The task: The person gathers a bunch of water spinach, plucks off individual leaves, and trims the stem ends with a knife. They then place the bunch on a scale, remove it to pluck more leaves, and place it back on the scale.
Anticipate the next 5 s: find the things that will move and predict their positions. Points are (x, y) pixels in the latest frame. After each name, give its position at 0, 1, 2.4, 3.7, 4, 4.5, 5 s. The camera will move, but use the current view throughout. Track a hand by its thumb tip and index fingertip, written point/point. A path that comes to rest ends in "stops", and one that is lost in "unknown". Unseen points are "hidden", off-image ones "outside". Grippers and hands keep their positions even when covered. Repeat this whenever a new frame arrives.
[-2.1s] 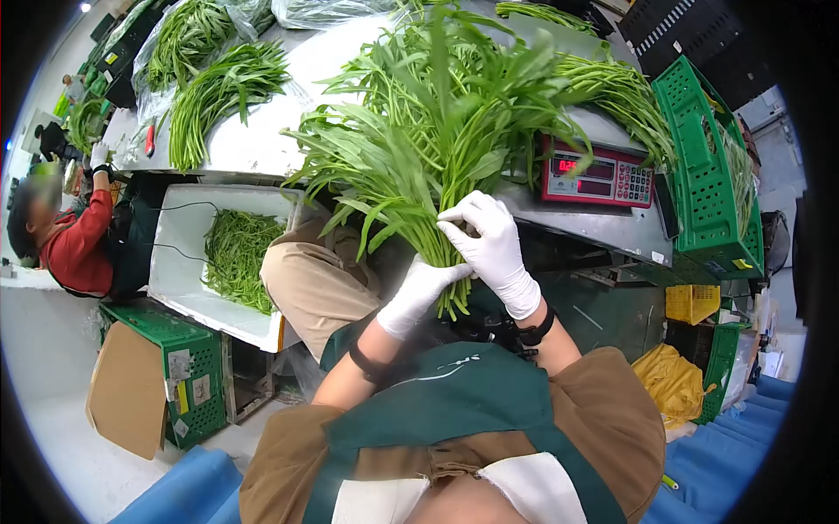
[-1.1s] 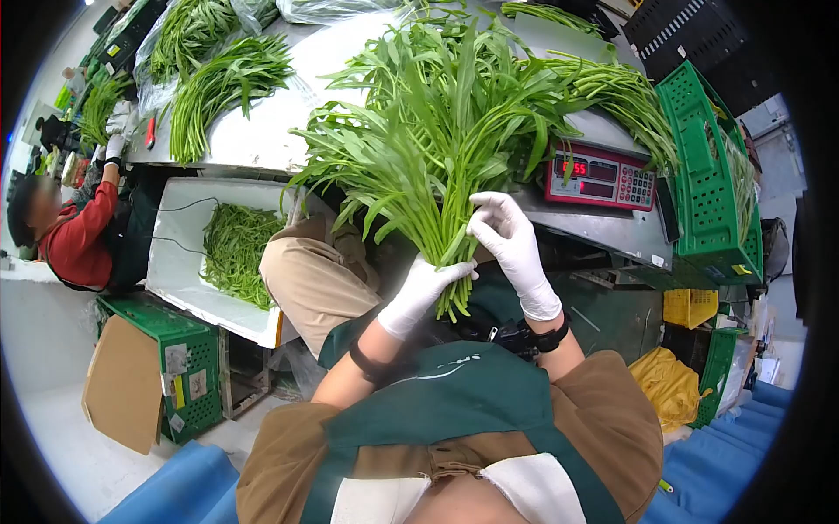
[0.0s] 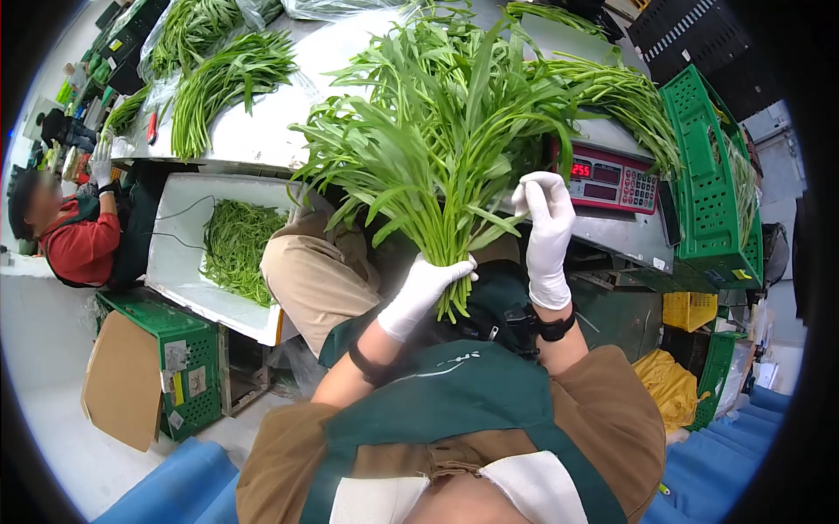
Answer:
bunch of water spinach: (430, 177) (426, 177) (401, 149) (425, 162) (431, 166) (437, 152) (424, 147)
left hand: (471, 266)/(468, 251) (470, 261)/(468, 241) (439, 229)/(460, 218) (449, 261)/(461, 242) (458, 233)/(478, 231) (455, 247)/(474, 235) (480, 224)/(484, 215)
right hand: (529, 184)/(522, 180) (472, 253)/(467, 235) (340, 227)/(337, 204) (420, 291)/(420, 271) (446, 290)/(448, 284) (588, 259)/(588, 220) (453, 292)/(447, 272)

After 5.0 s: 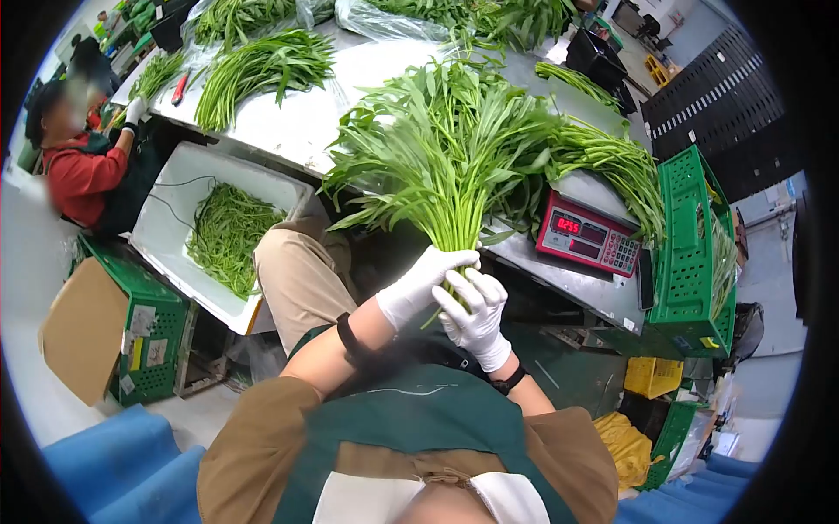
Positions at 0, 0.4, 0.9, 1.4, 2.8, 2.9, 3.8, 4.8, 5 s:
bunch of water spinach: (439, 177) (432, 177) (416, 171) (419, 171) (420, 174) (421, 178) (431, 187) (414, 173) (405, 180)
left hand: (474, 255)/(479, 249) (472, 270)/(469, 264) (460, 270)/(460, 253) (458, 272)/(457, 256) (450, 269)/(452, 259) (454, 277)/(457, 263) (452, 276)/(456, 261) (432, 274)/(432, 258) (420, 280)/(416, 265)
right hand: (439, 311)/(438, 291) (490, 278)/(486, 265) (452, 234)/(450, 213) (452, 239)/(457, 218) (451, 221)/(456, 200) (458, 225)/(467, 211) (452, 271)/(450, 258) (368, 376)/(362, 370) (452, 288)/(449, 279)

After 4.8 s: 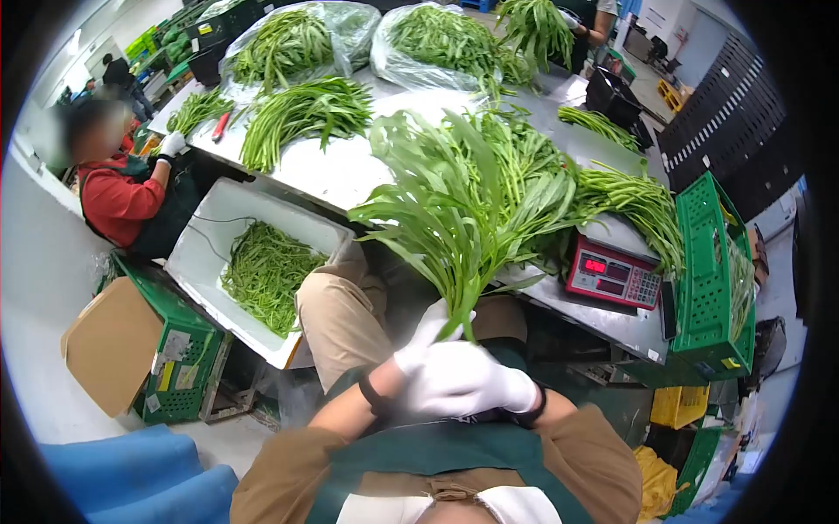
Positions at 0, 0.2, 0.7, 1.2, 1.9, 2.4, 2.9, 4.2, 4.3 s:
bunch of water spinach: (456, 223) (450, 230) (500, 250) (473, 311) (375, 189) (347, 187) (333, 234) (275, 259) (272, 254)
left hand: (473, 316)/(472, 301) (464, 321)/(460, 307) (387, 305)/(395, 288) (384, 281)/(392, 268) (378, 186)/(378, 187) (372, 241)/(378, 229) (368, 303)/(377, 286) (328, 303)/(323, 285) (332, 305)/(326, 287)
right hand: (424, 403)/(420, 398) (490, 328)/(487, 320) (456, 298)/(449, 273) (469, 337)/(471, 310) (486, 287)/(493, 246) (525, 262)/(532, 229) (390, 297)/(376, 269) (320, 314)/(322, 309) (321, 318)/(321, 313)

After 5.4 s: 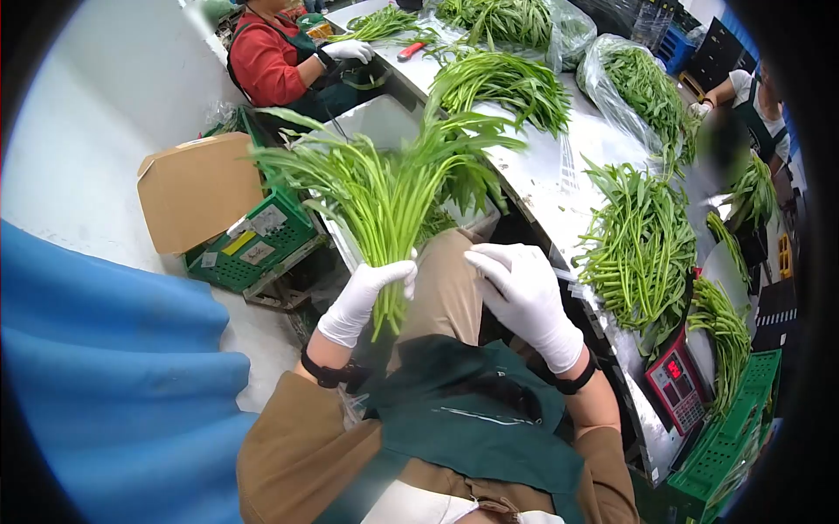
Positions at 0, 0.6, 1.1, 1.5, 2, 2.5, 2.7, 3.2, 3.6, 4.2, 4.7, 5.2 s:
bunch of water spinach: (387, 203) (505, 317) (543, 346) (609, 392) (551, 301) (418, 164) (410, 239) (358, 330) (329, 339) (316, 298) (366, 311) (373, 313)
orange-handled knife: hidden hidden hidden hidden hidden hidden (703, 428) (652, 360) (380, 272) (400, 238) (415, 258) (471, 210)
left hand: (409, 264)/(414, 255) (473, 296)/(482, 357) (538, 360)/(558, 280) (629, 390)/(631, 384) (607, 132)/(610, 120) (418, 83)/(421, 46) (421, 127)/(421, 109) (404, 278)/(402, 271) (364, 279)/(368, 283) (332, 229)/(334, 231) (379, 231)/(389, 235) (401, 242)/(399, 250)
right hand: (484, 280)/(474, 259) (484, 330)/(486, 304) (530, 348)/(517, 308) (596, 400)/(622, 333) (703, 430)/(700, 431) (708, 397)/(710, 396) (715, 416)/(712, 414) (634, 358)/(640, 342) (369, 282)/(379, 273) (390, 241)/(403, 241) (386, 267)/(393, 262) (444, 211)/(452, 204)

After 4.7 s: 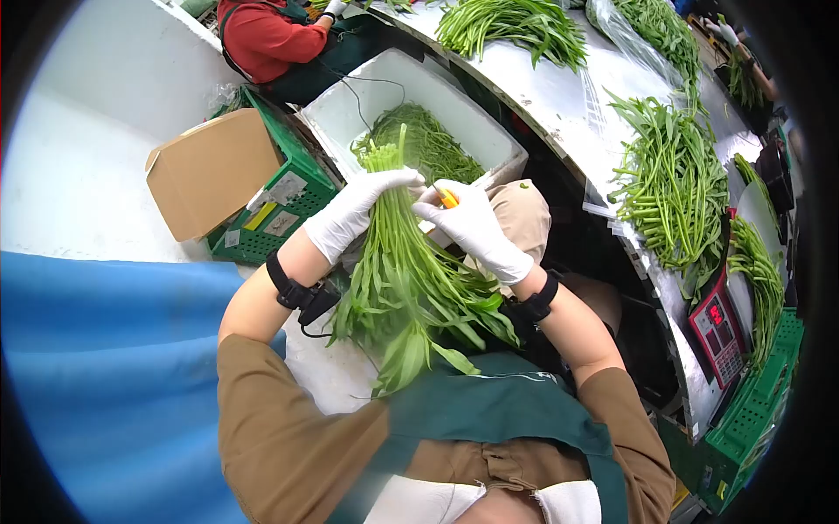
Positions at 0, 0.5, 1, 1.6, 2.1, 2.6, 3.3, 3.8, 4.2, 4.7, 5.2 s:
bunch of water spinach: (400, 262) (408, 264) (414, 260) (408, 265) (422, 269) (425, 272) (381, 268) (323, 209) (313, 187) (358, 206) (359, 214)
orange-handled knife: (447, 199) (501, 142) (458, 197) (503, 168) (472, 203) (500, 186) (468, 161) (457, 173) (480, 150) (501, 160) (504, 172)
left hand: (405, 175)/(416, 179) (430, 183)/(429, 192) (425, 185)/(435, 188) (431, 193)/(428, 196) (466, 211)/(461, 199) (444, 195)/(441, 207) (402, 182)/(400, 189) (414, 176)/(408, 166) (386, 143)/(394, 124) (451, 191)/(488, 147) (464, 205)/(496, 170)
right hand: (417, 212)/(424, 206) (472, 145)/(480, 139) (435, 211)/(443, 200) (468, 170)/(471, 157) (466, 196)/(457, 188) (482, 196)/(485, 176) (451, 162)/(466, 178) (441, 173)/(453, 185) (465, 144)/(464, 157) (494, 165)/(503, 149) (497, 178)/(512, 173)

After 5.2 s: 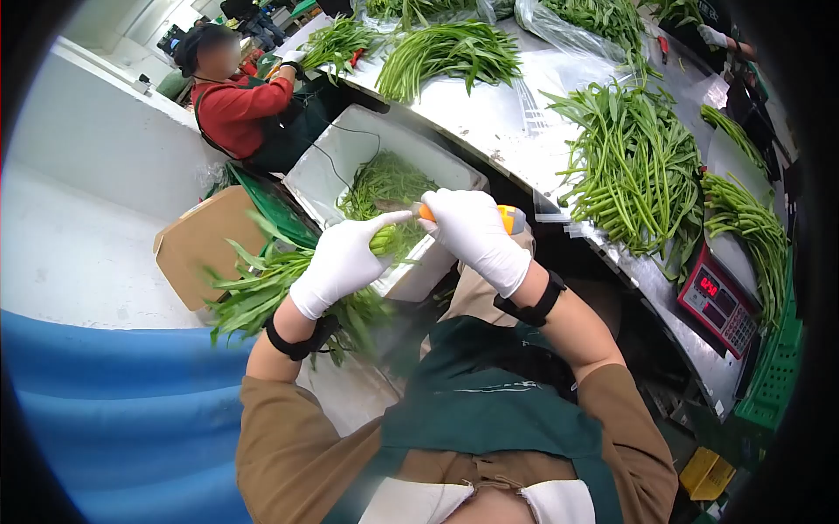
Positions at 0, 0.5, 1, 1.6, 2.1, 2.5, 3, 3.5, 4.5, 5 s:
bunch of water spinach: (302, 278) (321, 257) (649, 345) (654, 332) (677, 361) (611, 330) (641, 338) (643, 350) (646, 350) (658, 357)
orange-handled knife: (430, 212) (447, 226) (733, 429) (724, 381) (727, 388) stops
left hand: (387, 253)/(409, 216) (377, 224)/(382, 202) (611, 334)/(620, 321) (659, 301)/(666, 292) (712, 301)/(717, 282) (677, 254)/(676, 229) (562, 286)/(603, 306) (582, 284)/(620, 329) (553, 326)/(574, 345) (533, 291)/(545, 269)
right hand: (423, 220)/(435, 212) (440, 235)/(453, 225) (756, 418)/(761, 400) (727, 380)/(746, 369) (664, 340)/(715, 252) (603, 302)/(594, 286) (745, 292)/(741, 279) (735, 329)/(734, 316) (735, 329)/(738, 313) (745, 336)/(749, 320)

